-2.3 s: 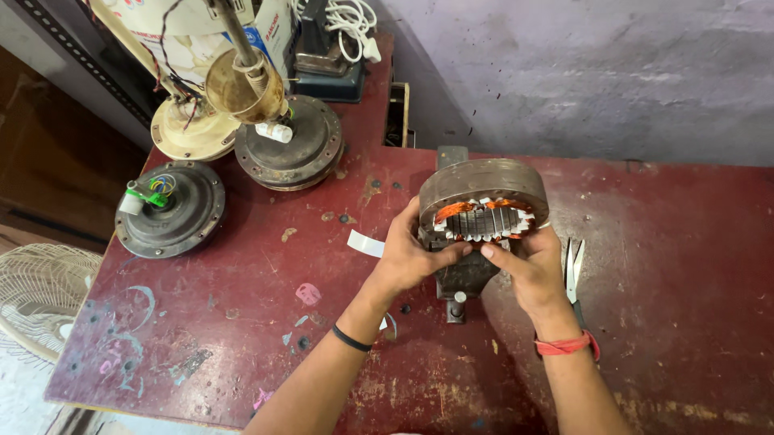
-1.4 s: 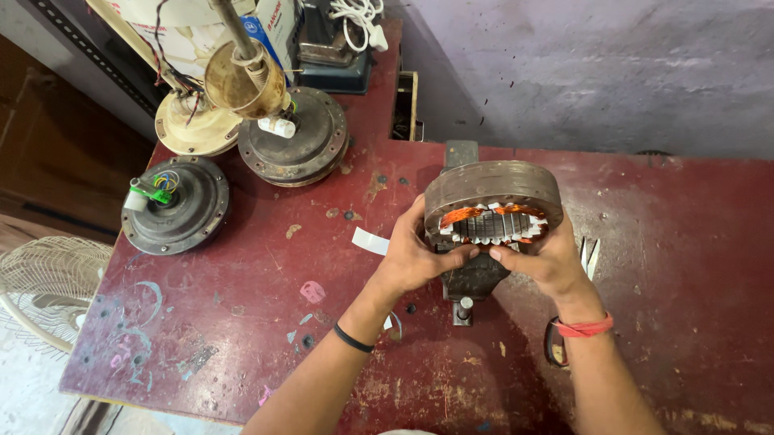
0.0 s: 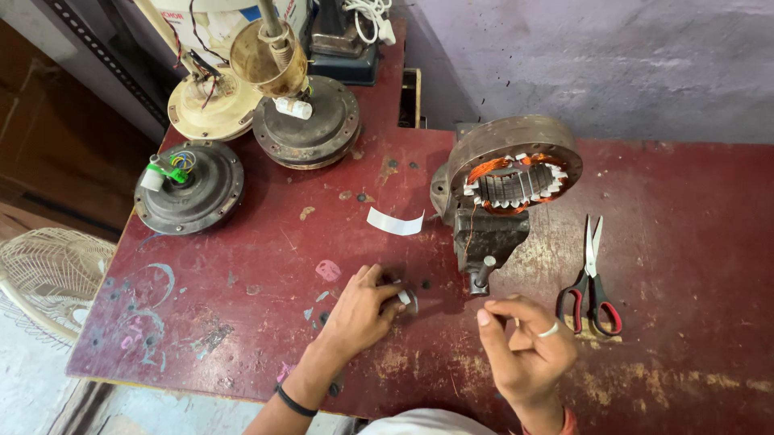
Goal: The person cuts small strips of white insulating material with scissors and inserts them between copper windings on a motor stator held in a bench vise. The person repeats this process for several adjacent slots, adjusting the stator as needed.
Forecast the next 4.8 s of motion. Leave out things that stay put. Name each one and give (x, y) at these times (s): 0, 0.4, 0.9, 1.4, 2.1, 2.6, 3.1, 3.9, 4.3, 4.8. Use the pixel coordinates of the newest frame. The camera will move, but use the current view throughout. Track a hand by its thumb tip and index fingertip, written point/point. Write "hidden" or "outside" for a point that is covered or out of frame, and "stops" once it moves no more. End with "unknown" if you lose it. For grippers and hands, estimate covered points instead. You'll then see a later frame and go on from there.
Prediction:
red and black scissors: (590, 278) (590, 278) (590, 278) (590, 278) (593, 278) (661, 269) (513, 282) (494, 282) (456, 300) (433, 317)
small white insulating strip: (403, 297) (408, 304) (425, 288) (452, 265) (445, 246) (440, 231) (472, 244) (498, 271) (454, 272) hidden
left hand: (399, 306)/(404, 288) (402, 305)/(401, 293) (409, 280)/(412, 286) (440, 239)/(438, 220) (440, 220)/(432, 196) (434, 224)/(434, 202) (470, 237)/(456, 205) (487, 263)/(478, 223) (443, 269)/(437, 235) (416, 279)/(411, 259)
right hand: (487, 314)/(492, 307) (524, 320)/(530, 312) (524, 323)/(529, 312) (546, 318)/(548, 308) (585, 319)/(620, 290) (635, 347)/(637, 283) (495, 338)/(529, 292) (481, 331)/(500, 297) (443, 337)/(457, 326) (425, 349)/(434, 344)

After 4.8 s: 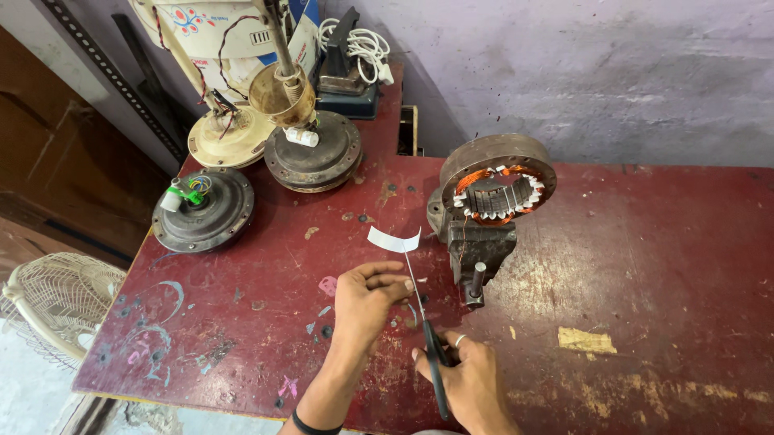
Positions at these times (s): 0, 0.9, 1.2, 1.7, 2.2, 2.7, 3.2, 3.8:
red and black scissors: (426, 326) (575, 298) (558, 301) (580, 313) stops
small white insulating strip: hidden hidden (429, 252) (463, 275) (478, 256) (475, 241) (477, 247) (476, 250)
left hand: (406, 283)/(402, 265) (400, 250)/(400, 240) (422, 255)/(421, 240) (461, 282)/(469, 266) (465, 266)/(459, 242) (475, 247)/(478, 231) (480, 254)/(476, 242) (469, 254)/(472, 248)
right hand: (417, 353)/(426, 351) (575, 320)/(594, 315) (573, 323)/(578, 320) (475, 286)/(478, 257) (487, 270)/(477, 245) (485, 255)/(484, 234) (490, 257)/(482, 235) (493, 254)/(484, 243)

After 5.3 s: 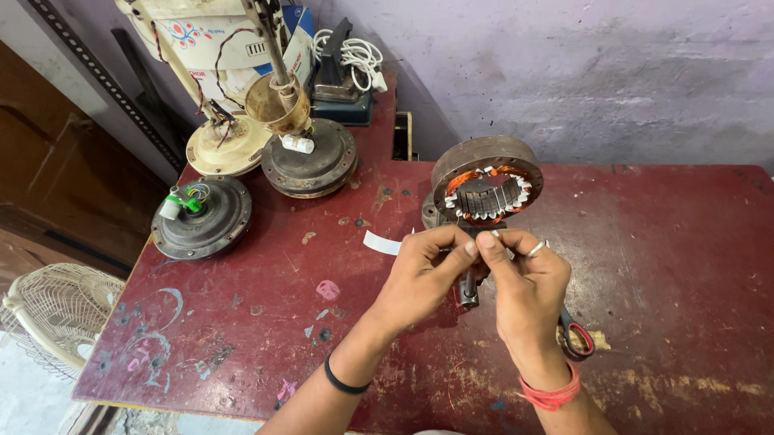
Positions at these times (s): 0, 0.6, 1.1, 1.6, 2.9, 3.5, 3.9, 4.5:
small white insulating strip: (487, 237) (485, 257) (481, 264) (479, 223) (464, 216) (468, 215) (498, 227) (500, 233)
left hand: (477, 244)/(479, 259) (476, 254)/(473, 280) (469, 268)/(464, 269) (402, 218)/(398, 219) (399, 231)/(397, 230) (404, 232)/(402, 230) (427, 239)/(396, 212) (483, 215)/(452, 186)
right hand: (486, 240)/(482, 241) (503, 247)/(486, 260) (482, 274)/(478, 264) (484, 233)/(489, 226) (468, 224)/(474, 219) (471, 228)/(474, 215) (503, 236)/(506, 227) (505, 243)/(507, 234)

